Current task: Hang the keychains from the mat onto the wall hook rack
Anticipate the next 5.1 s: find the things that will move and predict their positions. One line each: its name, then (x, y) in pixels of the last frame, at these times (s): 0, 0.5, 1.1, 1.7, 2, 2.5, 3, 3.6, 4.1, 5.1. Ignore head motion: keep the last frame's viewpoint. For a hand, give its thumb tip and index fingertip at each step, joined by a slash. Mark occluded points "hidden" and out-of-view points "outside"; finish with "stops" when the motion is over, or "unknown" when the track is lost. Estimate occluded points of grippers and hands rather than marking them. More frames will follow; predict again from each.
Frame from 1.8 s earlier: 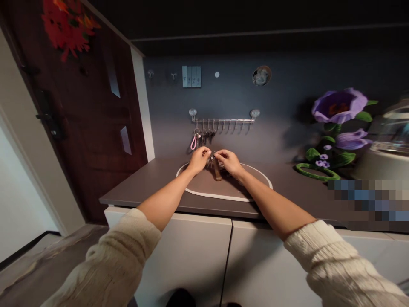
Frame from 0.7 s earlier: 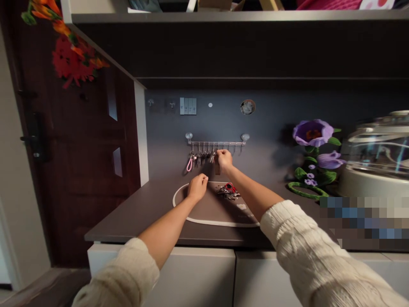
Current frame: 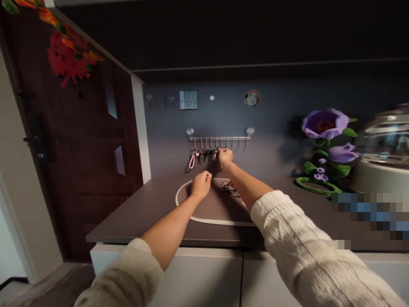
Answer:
small silver key on ring: hidden hidden hidden hidden hidden hidden (230, 188) (228, 182) (231, 179) (234, 167)
left hand: (210, 175)/(211, 177) (210, 176)/(211, 178) (210, 178)/(212, 180) (221, 178)/(223, 179) (224, 181)/(225, 180) (224, 185)/(225, 185) (222, 182)/(223, 183) (223, 174)/(223, 176) (224, 172)/(224, 172) (219, 174)/(221, 175)
right hand: (219, 149)/(217, 152) (218, 152)/(218, 153) (220, 165)/(224, 161) (233, 172)/(233, 168) (240, 175)/(238, 173) (237, 176)/(234, 174) (235, 177)/(232, 174) (230, 176)/(228, 175) (230, 174)/(228, 174) (232, 159)/(233, 163)

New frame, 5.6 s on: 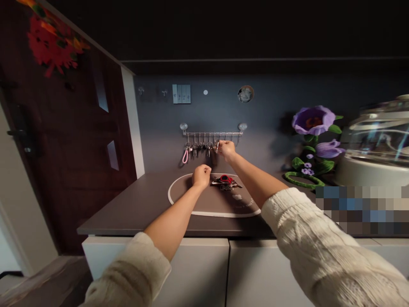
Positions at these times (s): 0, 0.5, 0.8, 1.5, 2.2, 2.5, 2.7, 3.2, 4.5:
left hand: (209, 169)/(212, 171) (210, 169)/(212, 170) (210, 169)/(212, 170) (211, 169)/(213, 171) (217, 174)/(219, 175) (218, 176)/(220, 177) (218, 176)/(220, 177) (218, 176)/(219, 177) (219, 168)/(220, 165)
right hand: (220, 141)/(219, 143) (217, 140)/(216, 142) (217, 142)/(216, 144) (220, 148)/(220, 149) (226, 169)/(225, 170) (228, 177)/(228, 177) (227, 179)/(227, 179) (228, 180)/(226, 182) (223, 170)/(223, 170)

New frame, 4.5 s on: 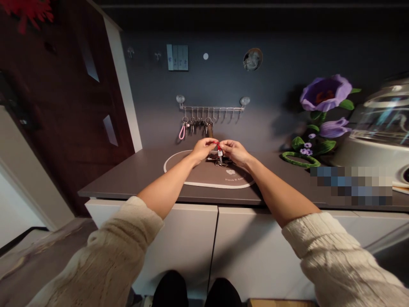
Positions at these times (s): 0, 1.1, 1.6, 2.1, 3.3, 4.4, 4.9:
keychain with red clip: (219, 151) (214, 145) (217, 147) (224, 133) (220, 129) stops
left hand: (217, 144)/(218, 141) (217, 137)/(216, 137) (215, 136)/(215, 136) (209, 138)/(211, 143) (209, 145)/(211, 148) (215, 153)/(216, 153) (214, 155)/(215, 155)
right hand: (219, 145)/(220, 146) (217, 140)/(213, 142) (217, 141)/(214, 141) (222, 125)/(222, 126) (220, 123)/(220, 125) (221, 146)/(222, 146) (228, 164)/(223, 162)

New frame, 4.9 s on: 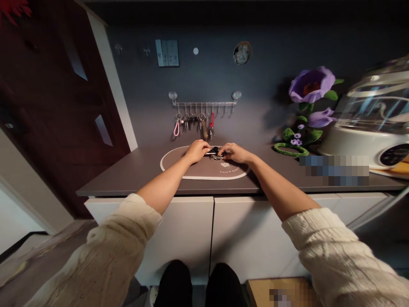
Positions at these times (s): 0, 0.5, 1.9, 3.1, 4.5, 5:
bunch of black and silver keys: (218, 157) (217, 155) (216, 148) (219, 128) stops
left hand: (209, 149)/(210, 150) (210, 149)/(211, 149) (213, 140)/(214, 142) (210, 139)/(212, 142) (205, 140)/(207, 143) (205, 140)/(207, 143)
right hand: (223, 157)/(218, 155) (218, 156)/(216, 154) (219, 140)/(218, 141) (222, 123)/(224, 125) (220, 119)/(221, 120) (223, 122)/(223, 121)

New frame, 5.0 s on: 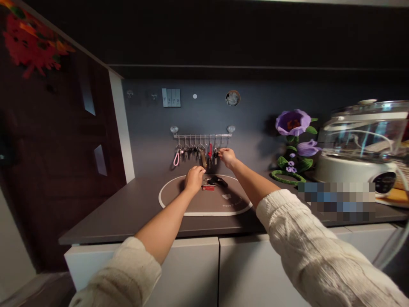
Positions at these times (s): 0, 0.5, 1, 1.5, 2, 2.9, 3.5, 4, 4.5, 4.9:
key ring with black keys and dark brown strap: (217, 181) (217, 181) (212, 181) (209, 181) (207, 179) (206, 176) (209, 175) (220, 166) (226, 154) (223, 152)
right hand: (219, 152)/(220, 151) (217, 156)/(217, 156) (210, 177)/(210, 176) (209, 179)/(208, 180) (210, 176)/(209, 177) (208, 170)/(209, 170) (210, 168)/(211, 168) (222, 156)/(224, 160) (227, 142)/(228, 146) (224, 142)/(224, 144)

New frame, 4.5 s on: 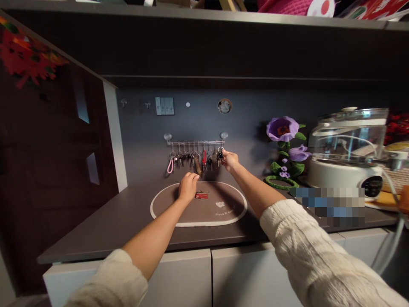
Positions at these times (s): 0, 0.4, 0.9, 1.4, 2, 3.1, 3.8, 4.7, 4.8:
key with flat red tag: (202, 195) (202, 195) (202, 195) (202, 195) (202, 195) (202, 195) (198, 192) (199, 187) (199, 186)
left hand: (197, 176)/(200, 179) (197, 175)/(199, 179) (197, 175)/(199, 178) (195, 177)/(198, 179) (196, 182)/(199, 183) (193, 190)/(197, 190) (193, 186)/(195, 186) (197, 179)/(200, 179) (197, 179)/(200, 179)
right hand: (220, 148)/(221, 152) (217, 148)/(218, 150) (216, 150)/(217, 153) (217, 155)/(219, 156) (211, 172)/(210, 169) (205, 188)/(204, 186) (205, 188)/(203, 187) (201, 182)/(201, 183) (201, 182)/(202, 182)

